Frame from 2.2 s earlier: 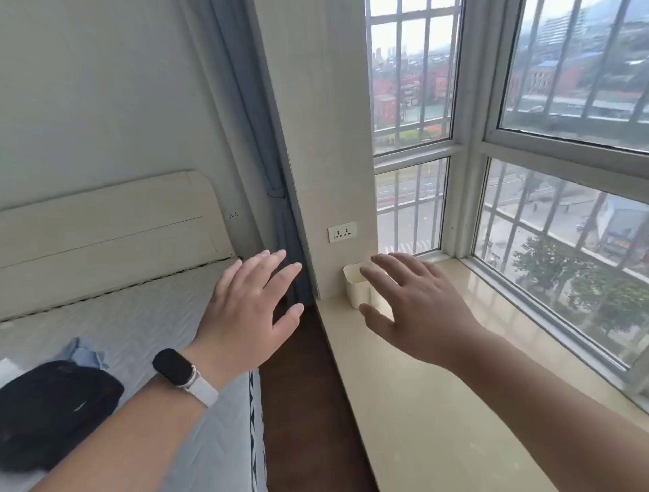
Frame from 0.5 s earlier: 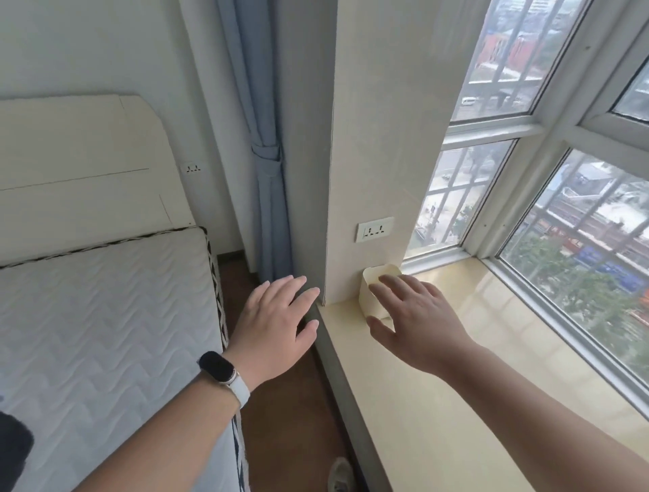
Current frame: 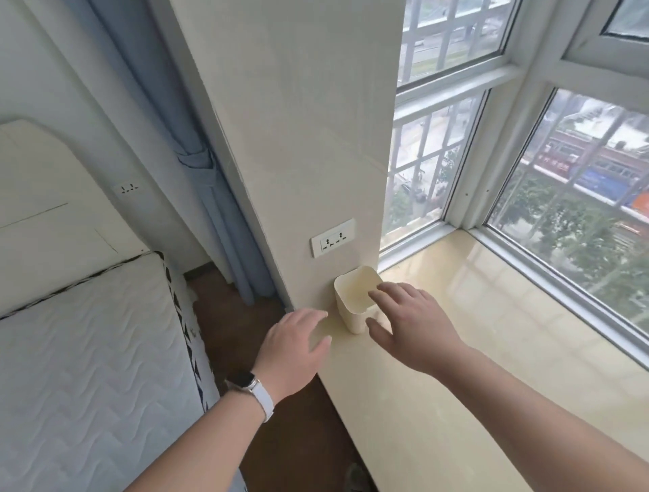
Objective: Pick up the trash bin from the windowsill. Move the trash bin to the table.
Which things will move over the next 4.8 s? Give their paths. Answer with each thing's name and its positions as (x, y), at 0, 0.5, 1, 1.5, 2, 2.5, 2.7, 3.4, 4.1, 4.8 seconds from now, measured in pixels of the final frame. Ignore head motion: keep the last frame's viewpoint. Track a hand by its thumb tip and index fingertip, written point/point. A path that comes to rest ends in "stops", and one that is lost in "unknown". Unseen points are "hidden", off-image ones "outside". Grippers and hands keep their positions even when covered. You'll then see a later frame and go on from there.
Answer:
small cream square trash bin: (357, 297) (357, 297) (357, 297) (363, 307) (375, 322) (395, 309) (405, 296) (454, 288) outside hidden
left hand: (328, 336)/(326, 314) (372, 328)/(377, 331) (378, 303)/(383, 307) (376, 318)/(379, 320) (367, 330)/(368, 331) (383, 300)/(373, 304) (388, 284)/(378, 288) (412, 260)/(418, 268) outside unknown
right hand: (372, 322)/(378, 308) (391, 302)/(396, 288) (388, 294)/(394, 285) (387, 297)/(389, 291) (401, 304)/(403, 297) (422, 292)/(421, 283) (434, 283)/(438, 272) (489, 298)/(500, 277) outside unknown

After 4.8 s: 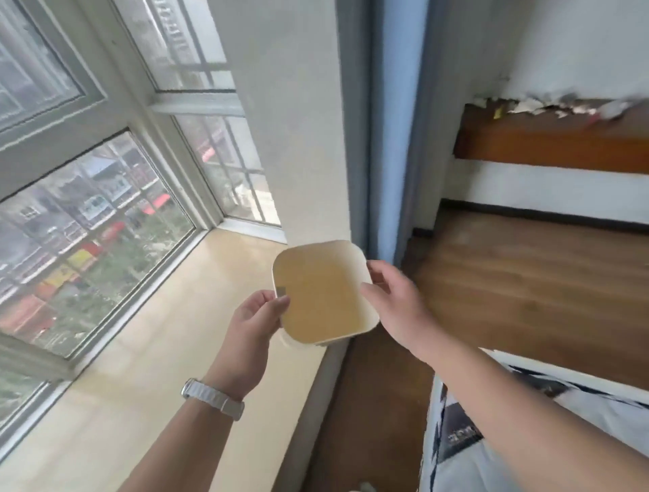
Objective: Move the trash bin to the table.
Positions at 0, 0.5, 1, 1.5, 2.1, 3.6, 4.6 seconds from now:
small cream square trash bin: (323, 293) (441, 231) (435, 165) (443, 145) (500, 102) (511, 69) (524, 68)
left hand: (286, 301)/(284, 311) (404, 231)/(402, 241) (410, 156)/(413, 178) (420, 136)/(425, 157) (477, 101)/(481, 113) (493, 73)/(496, 77) (515, 65)/(505, 83)
right hand: (357, 282)/(355, 270) (478, 239)/(483, 224) (463, 166)/(474, 168) (473, 151)/(479, 140) (529, 105)/(531, 94) (531, 68)/(528, 69) (529, 72)/(523, 75)

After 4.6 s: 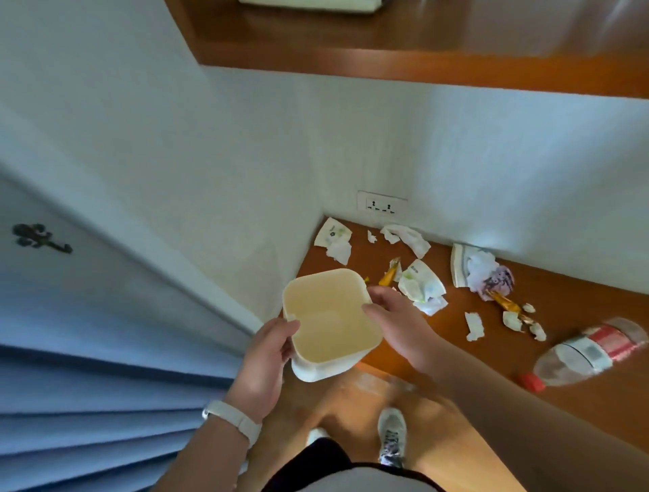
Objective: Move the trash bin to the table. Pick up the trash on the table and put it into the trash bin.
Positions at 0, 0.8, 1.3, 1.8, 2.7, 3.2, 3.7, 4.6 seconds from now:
small cream square trash bin: (330, 323) (299, 318) (301, 304) (319, 286) (321, 287) (318, 291) (332, 284) (352, 282)
yellow candy wrapper: hidden (350, 308) (358, 309) (350, 246) (318, 309) (316, 312) (329, 303) (344, 305)
orange snack wrapper: (389, 274) (389, 274) (389, 274) (388, 276) (386, 280) (381, 287) (382, 240) (354, 290)
left hand: (300, 323)/(303, 327) (269, 322)/(268, 334) (274, 306)/(276, 314) (293, 284)/(293, 296) (296, 286)/(293, 300) (292, 290)/(290, 301) (308, 280)/(303, 294) (324, 272)/(328, 277)
right hand: (364, 302)/(359, 294) (358, 302)/(343, 288) (364, 307)/(360, 303) (347, 256)/(342, 247) (392, 283)/(383, 264) (407, 290)/(397, 281) (382, 249)/(384, 247) (411, 278)/(413, 265)

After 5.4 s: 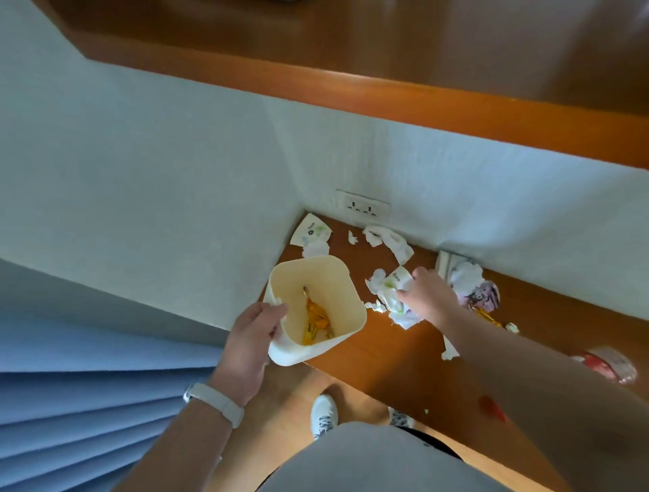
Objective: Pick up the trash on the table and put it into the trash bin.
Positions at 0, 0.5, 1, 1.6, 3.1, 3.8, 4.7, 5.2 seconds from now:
small cream square trash bin: (315, 308) (313, 313) (326, 314) (350, 298) (403, 306) (390, 302) (397, 302) (376, 313)
orange snack wrapper: (317, 315) (318, 320) (331, 319) (349, 301) (399, 306) (389, 299) (396, 299) hidden
torn paper cup piece with green print: (396, 289) (388, 285) (332, 290) (357, 325) (432, 334) (421, 327) (431, 328) (404, 350)
crumpled purple wrapper: (484, 296) (484, 296) (484, 296) hidden (429, 282) (377, 309) (384, 308) (369, 316)
orange snack wrapper: (487, 318) (487, 318) (487, 318) hidden hidden (463, 320) (455, 266) (413, 293)
left hand: (287, 305)/(282, 318) (285, 309)/(283, 322) (301, 303)/(299, 310) (323, 288)/(325, 292) (381, 289)/(377, 302) (364, 290)/(365, 300) (371, 291)/(370, 300) (357, 299)/(355, 312)
right hand: (400, 292)/(415, 280) (405, 283)/(402, 279) (363, 279)/(360, 280) (433, 275)/(430, 267) (447, 290)/(458, 297) (472, 314)/(469, 304) (452, 275)/(454, 274) (366, 301)/(365, 281)

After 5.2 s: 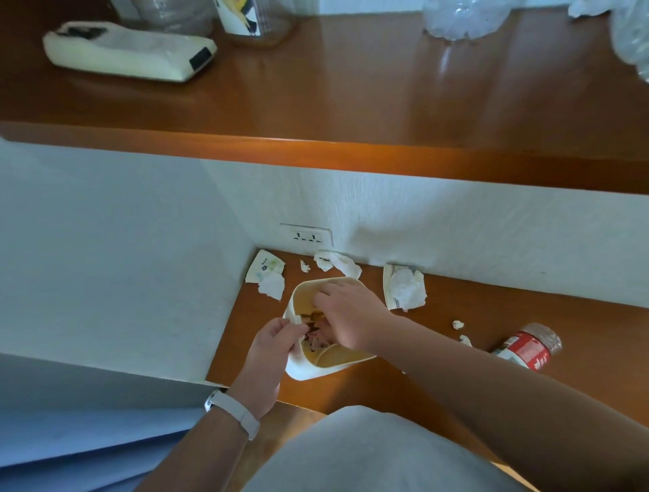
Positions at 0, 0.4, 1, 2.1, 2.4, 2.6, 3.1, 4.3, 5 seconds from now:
small cream square trash bin: (324, 331) (327, 325) (325, 324) (323, 332) (327, 334) (334, 332) (341, 334) (340, 333) (352, 322)
torn paper cup piece with green print: (338, 355) (332, 350) (330, 350) (331, 356) (329, 357) (335, 356) (342, 359) (342, 358) (354, 347)
orange snack wrapper: (355, 305) (329, 331) (328, 329) hidden hidden hidden hidden hidden hidden
crumpled white tissue: (407, 287) (406, 288) (404, 290) (332, 318) (314, 336) (321, 333) (329, 335) (324, 338) (338, 325)
narrow crumpled paper scrap: (465, 341) (465, 341) (465, 341) (465, 341) (465, 341) (465, 341) (465, 341) hidden (457, 318)
left hand: (304, 321)/(306, 334) (299, 323)/(300, 334) (294, 325)/(299, 333) (299, 325)/(301, 337) (302, 328)/(299, 339) (309, 324)/(303, 337) (314, 327)/(312, 336) (315, 327)/(309, 340) (326, 314)/(324, 323)
right hand: (316, 322)/(313, 303) (378, 286)/(379, 275) (414, 297)/(407, 280) (332, 311)/(328, 300) (351, 310)/(350, 294) (407, 316)/(407, 298) (427, 358)/(424, 336) (384, 290)/(383, 276) (457, 342)/(448, 326)

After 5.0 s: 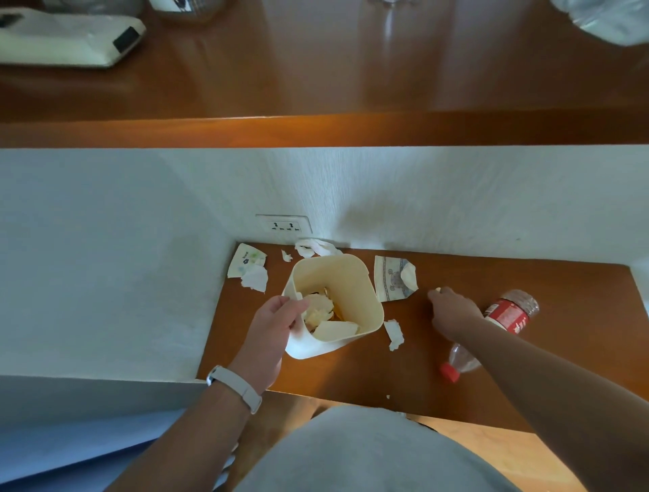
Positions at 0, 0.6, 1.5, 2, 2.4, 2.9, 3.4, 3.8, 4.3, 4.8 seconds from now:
small cream square trash bin: (332, 305) (337, 305) (323, 308) (314, 310) (319, 310) (308, 318) (301, 332) (301, 337) (292, 343) (285, 340)
torn paper cup piece with green print: (336, 330) (340, 329) (325, 334) (319, 335) (323, 334) (314, 345) (306, 356) (306, 362) (301, 368) (296, 360)
crumpled white tissue: (316, 309) (322, 309) (307, 313) (300, 315) (305, 313) (296, 324) (286, 336) (286, 341) (279, 348) (275, 340)
narrow crumpled paper scrap: (437, 291) (402, 274) hidden hidden hidden hidden hidden hidden hidden hidden
tiny white paper wad: hidden hidden hidden (431, 288) (406, 281) hidden hidden hidden hidden hidden
white tissue strip: (393, 334) (393, 334) (393, 334) (393, 334) (393, 334) (393, 334) (393, 334) (392, 338) (377, 332) hidden
left hand: (305, 300)/(303, 309) (311, 299)/(309, 309) (295, 304)/(295, 312) (287, 306)/(286, 315) (291, 305)/(290, 315) (282, 318)/(288, 328) (272, 329)/(272, 342) (271, 337)/(270, 346) (266, 346)/(264, 356) (262, 335)/(265, 339)
right hand: (440, 315)/(431, 300) (407, 270)/(401, 270) (430, 290)/(428, 274) (438, 305)/(429, 296) (407, 286)/(402, 280) (290, 326)/(285, 314) (378, 317)/(379, 302) (398, 354)/(390, 329) (376, 331)/(375, 326) (294, 304)/(293, 299)

